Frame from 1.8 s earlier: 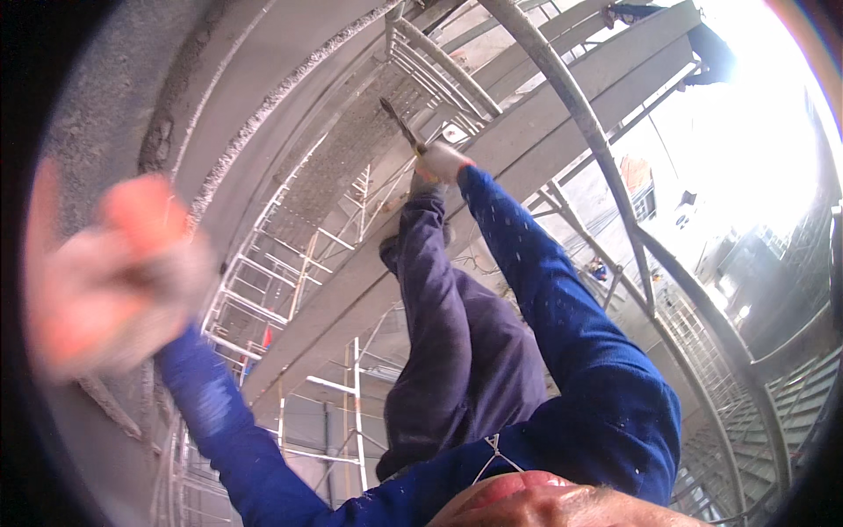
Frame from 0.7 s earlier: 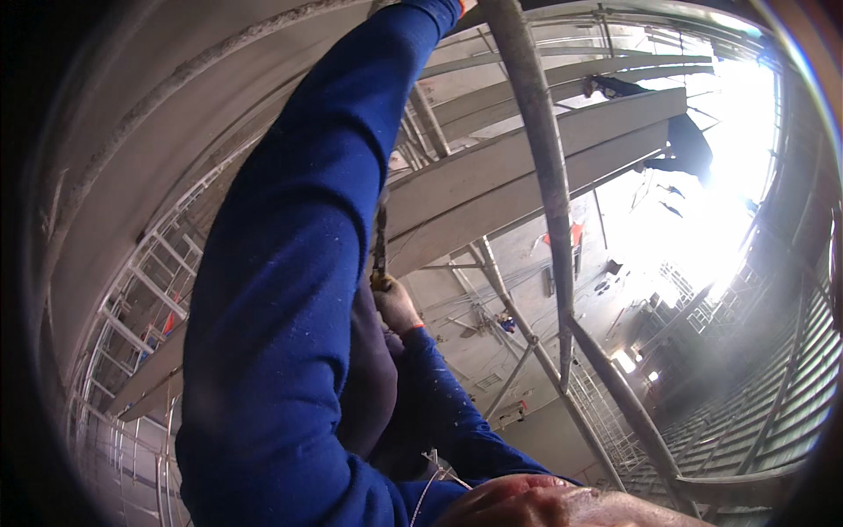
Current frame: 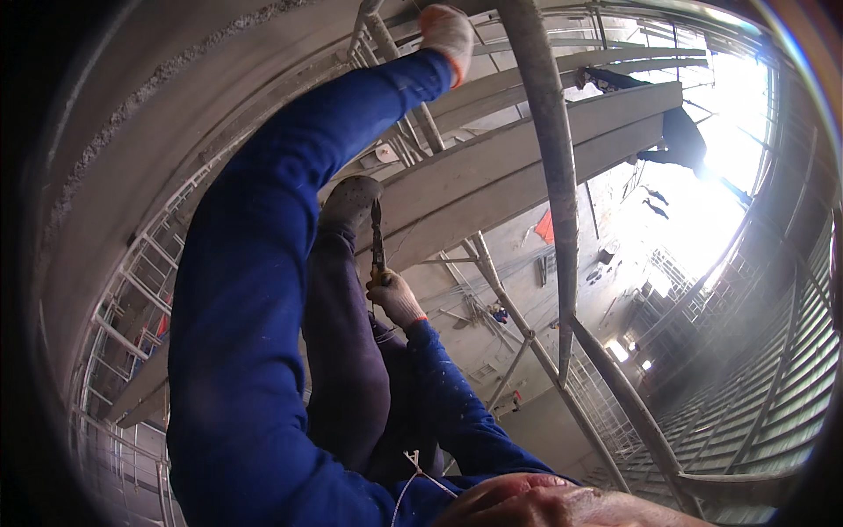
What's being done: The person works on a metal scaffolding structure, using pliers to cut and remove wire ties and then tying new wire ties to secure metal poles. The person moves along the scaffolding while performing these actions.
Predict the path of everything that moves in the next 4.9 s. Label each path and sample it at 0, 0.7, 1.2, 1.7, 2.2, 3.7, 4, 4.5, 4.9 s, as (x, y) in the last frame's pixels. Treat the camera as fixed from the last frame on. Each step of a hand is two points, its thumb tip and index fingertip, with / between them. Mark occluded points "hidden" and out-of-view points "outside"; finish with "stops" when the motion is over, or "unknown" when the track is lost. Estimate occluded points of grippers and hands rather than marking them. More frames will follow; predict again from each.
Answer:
yellow-handled cutting pliers: (378, 250) (380, 254) (381, 253) (383, 251) (382, 250) (377, 66) (388, 63) (414, 66) (452, 51)
thin metal tie wire: hidden (374, 324) (375, 327) (377, 328) (373, 314) (370, 280) (371, 274) (375, 275) (377, 279)
left hand: (451, 17)/(448, 1) (396, 15)/(394, 20) outside/(396, 0) outside (382, 9)/(385, 5) (380, 44)/(389, 34) (375, 26)/(382, 30) (384, 18)/(381, 18) (373, 12)/(368, 18)
right hand: (372, 288)/(372, 284) (370, 291)/(372, 285) (372, 294)/(372, 287) (373, 295)/(376, 284) (372, 293)/(375, 280) (352, 103)/(353, 108) (371, 103)/(367, 111) (416, 107)/(423, 103) (463, 74)/(474, 68)

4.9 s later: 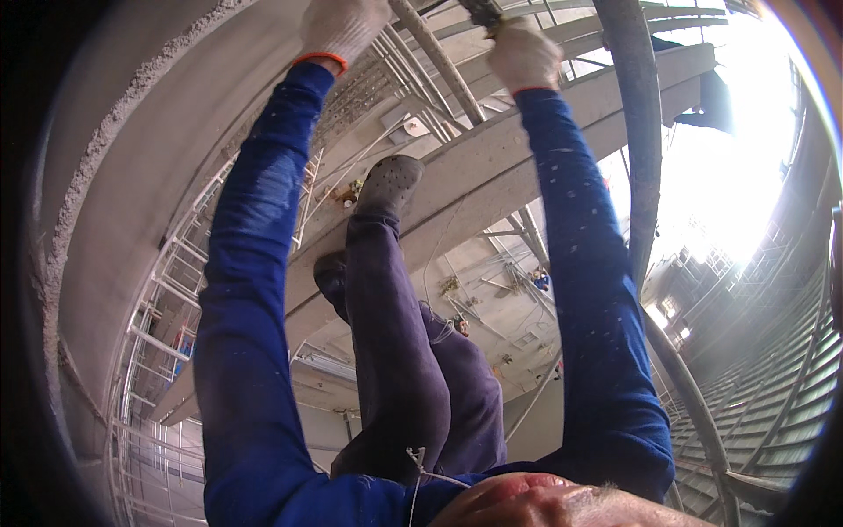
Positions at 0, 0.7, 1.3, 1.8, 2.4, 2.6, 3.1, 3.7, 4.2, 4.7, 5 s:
yellow-handled cutting pliers: (485, 14) (454, 53) (445, 193) (455, 221) (432, 231) (430, 237) (431, 228) (430, 233) (431, 230) (439, 241) (444, 225)
thin metal tie wire: (427, 267) (425, 270) (426, 292) (427, 297) (428, 302) (429, 307) (428, 307) (427, 308) (429, 304) hidden hidden
left hand: outside outside outside/(398, 5) outside/(387, 13) outside outside outside outside (521, 75)/(515, 74) (132, 228)/(70, 189) (123, 229)/(63, 179)
right hand: (502, 40)/(512, 32) (463, 94)/(471, 85) (463, 222)/(462, 215) (456, 254)/(457, 257) (429, 268)/(430, 273) (424, 269)/(424, 276) (420, 263)/(419, 268) (421, 267)/(420, 272) (421, 265)/(422, 268) (436, 276)/(435, 274) (435, 278)/(437, 275)

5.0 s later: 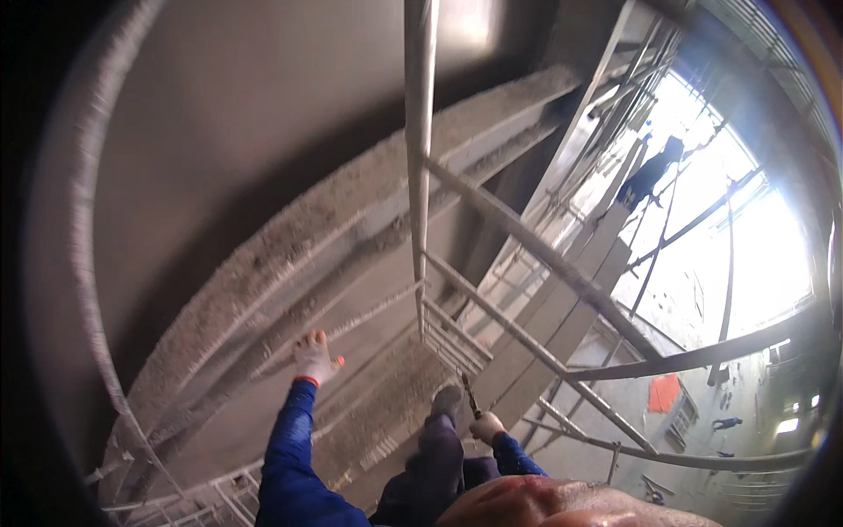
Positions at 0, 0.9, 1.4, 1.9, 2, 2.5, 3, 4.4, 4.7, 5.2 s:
yellow-handled cutting pliers: (473, 401) (447, 341) (400, 378) (335, 359) (338, 370) (281, 458) (282, 497) outside hidden hidden
left hand: (344, 362)/(324, 333) (403, 465)/(397, 439) outside (275, 501)/(273, 486) (298, 504)/(293, 481) outside outside unknown
right hand: (474, 428)/(477, 431) (393, 470)/(368, 419) outside/(264, 496) (377, 500)/(341, 466) (345, 506)/(307, 447) outside outside outside unknown

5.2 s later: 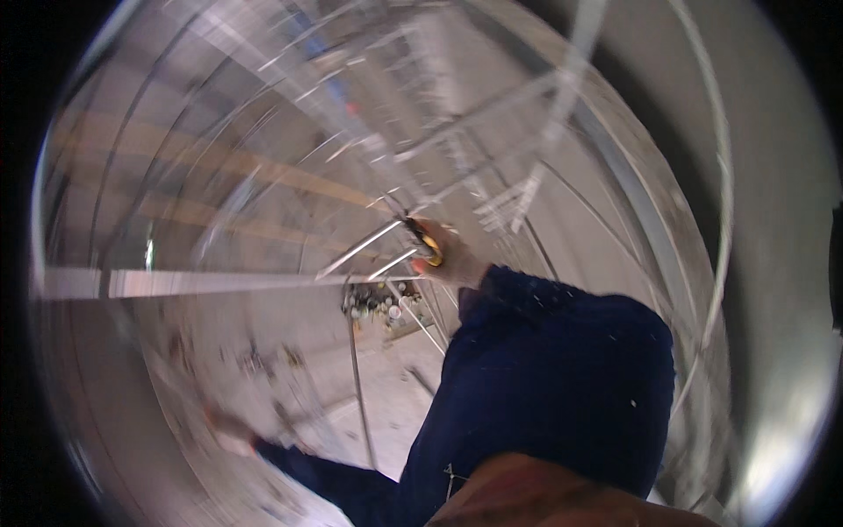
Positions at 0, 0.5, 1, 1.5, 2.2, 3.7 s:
yellow-handled cutting pliers: (421, 237) (621, 147) (613, 142) (627, 149) (628, 146) (517, 83)
left hand: (210, 394)/(207, 400) (168, 369)/(175, 384) (139, 355)/(153, 375) (143, 360)/(148, 380) (153, 360)/(155, 380) (152, 330)/(161, 350)
right hand: (419, 259)/(420, 226) (611, 156)/(632, 156) (607, 148)/(631, 137) (618, 147)/(641, 130) (623, 137)/(643, 129) unknown

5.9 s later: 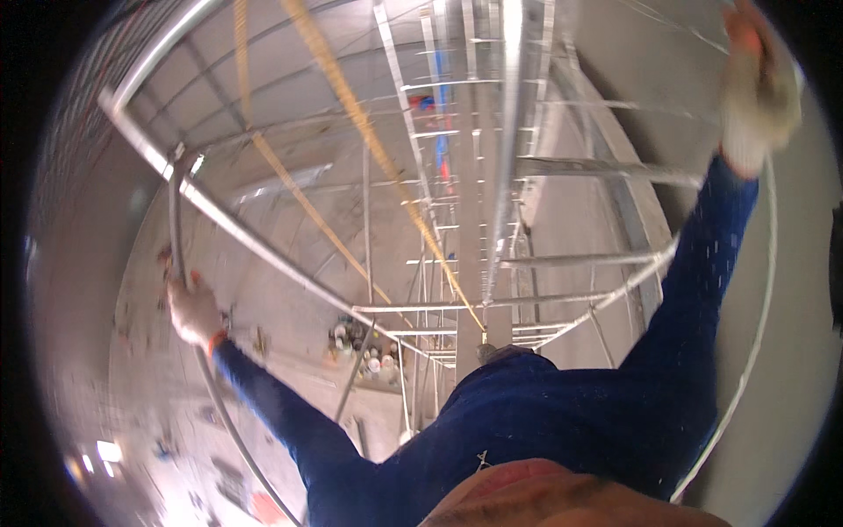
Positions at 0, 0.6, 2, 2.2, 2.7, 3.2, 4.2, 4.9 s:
left hand: (197, 265)/(183, 276) (190, 262)/(189, 276) (204, 153)/(218, 147) (201, 160)/(214, 160) (203, 165)/(215, 173) (218, 153)/(216, 156) (219, 163)/(214, 173) (210, 160)/(208, 166)

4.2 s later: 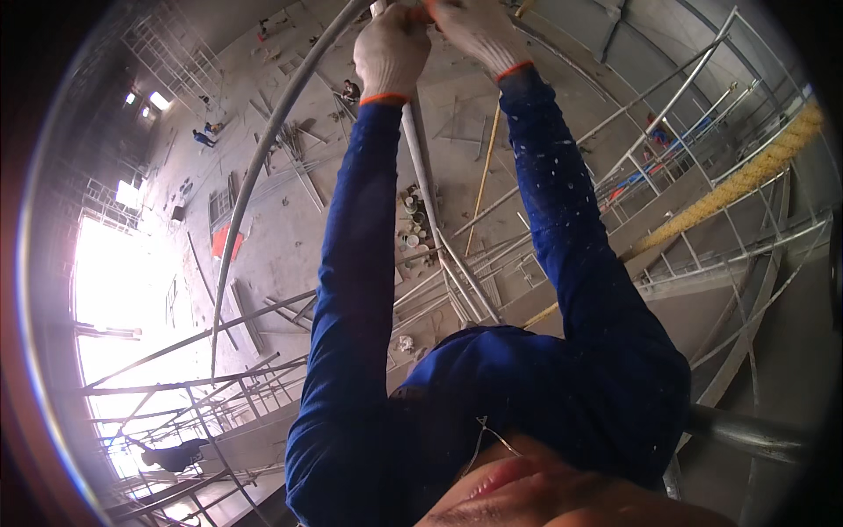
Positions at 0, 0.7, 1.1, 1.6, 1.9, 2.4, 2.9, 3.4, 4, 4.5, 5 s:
left hand: (422, 13)/(408, 16) (413, 1)/(404, 5) (432, 8)/(419, 20) (431, 13)/(422, 19) (432, 20)/(413, 23) (420, 4)/(412, 6) (397, 12)/(395, 27) (400, 30)/(379, 30) outside (450, 18)/(430, 15) (478, 32)/(453, 40)
right hand: outside/(427, 16) outside/(432, 3) outside/(426, 6) outside outside outside/(427, 0) outside/(429, 2) outside (405, 4)/(404, 3) outside outside

